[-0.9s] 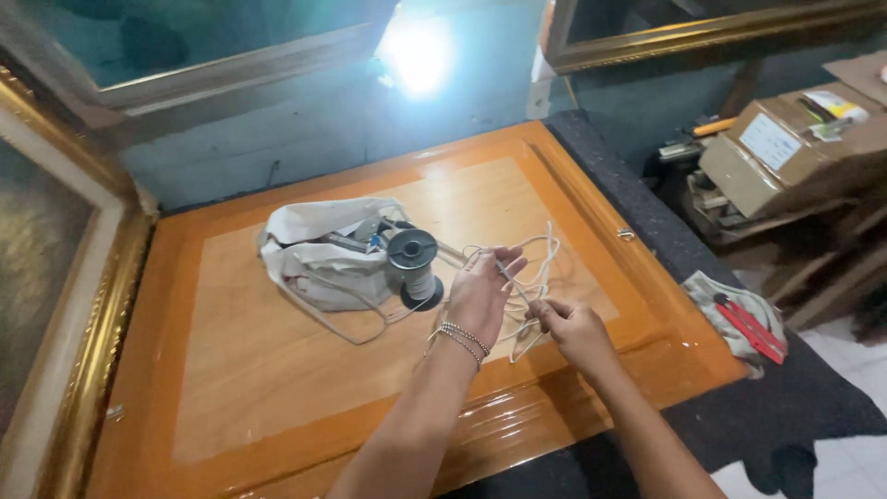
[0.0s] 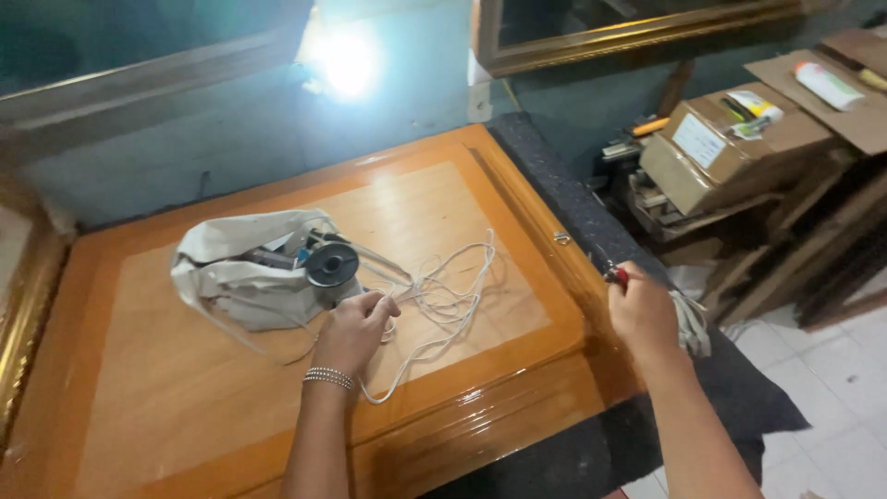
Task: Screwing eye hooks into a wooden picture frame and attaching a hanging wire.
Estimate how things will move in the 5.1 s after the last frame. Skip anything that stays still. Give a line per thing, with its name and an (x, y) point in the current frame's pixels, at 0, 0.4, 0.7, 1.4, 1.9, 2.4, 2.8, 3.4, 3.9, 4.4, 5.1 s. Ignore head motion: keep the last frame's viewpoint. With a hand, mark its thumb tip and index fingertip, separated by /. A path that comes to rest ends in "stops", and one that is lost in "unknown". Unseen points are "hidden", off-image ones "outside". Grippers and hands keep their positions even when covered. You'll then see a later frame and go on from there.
red utility knife: (617, 276) (372, 333) (279, 322) (326, 309) (317, 323) (341, 317) (357, 314) (379, 327) (500, 269) (363, 333) (465, 313)
white cord: (441, 305) (405, 308) (381, 319) (406, 301) (413, 295) (409, 292) (417, 293) (423, 293) (411, 311) (418, 298) (403, 312)
left hand: (389, 299)/(399, 312) (293, 320)/(320, 332) (274, 335)/(271, 365) (297, 320)/(311, 337) (299, 338)/(308, 360) (344, 313)/(348, 328) (349, 317)/(351, 334) (347, 341)/(350, 349) (288, 348)/(308, 353) (335, 328)/(338, 351) (293, 331)/(311, 336)
right hand: (616, 284)/(612, 282) (383, 342)/(381, 335) (282, 333)/(283, 294) (327, 304)/(349, 294) (344, 327)/(360, 304) (364, 318)/(382, 296) (375, 317)/(391, 296) (393, 330)/(395, 309) (496, 264)/(511, 262) (378, 335)/(382, 316) (458, 313)/(464, 290)

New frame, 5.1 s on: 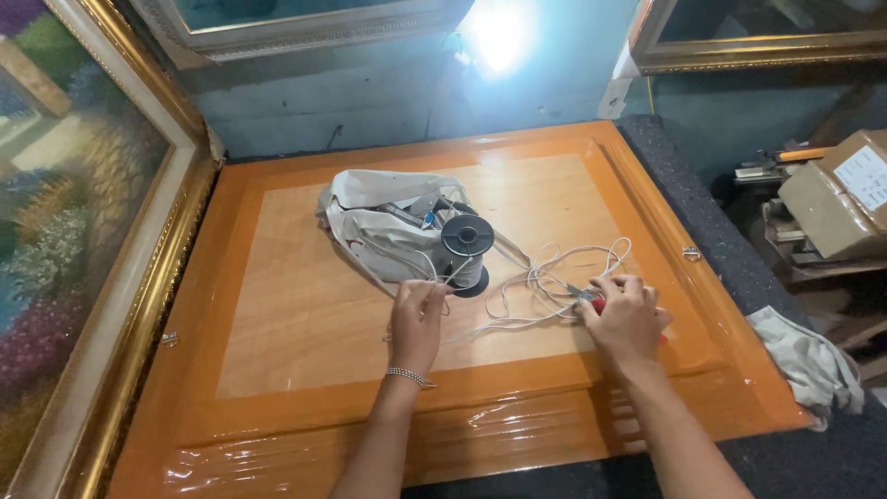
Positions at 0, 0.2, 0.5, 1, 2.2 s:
red utility knife: (604, 305) (619, 317) stops
left hand: (440, 284)/(451, 293) (476, 308)/(486, 313) (404, 313)/(404, 309) (449, 269)/(455, 274) (484, 297)/(483, 295)
right hand: (584, 304)/(593, 283) (496, 293)/(493, 293) (506, 286)/(489, 282) (496, 292)/(479, 292) (489, 262)/(472, 250)

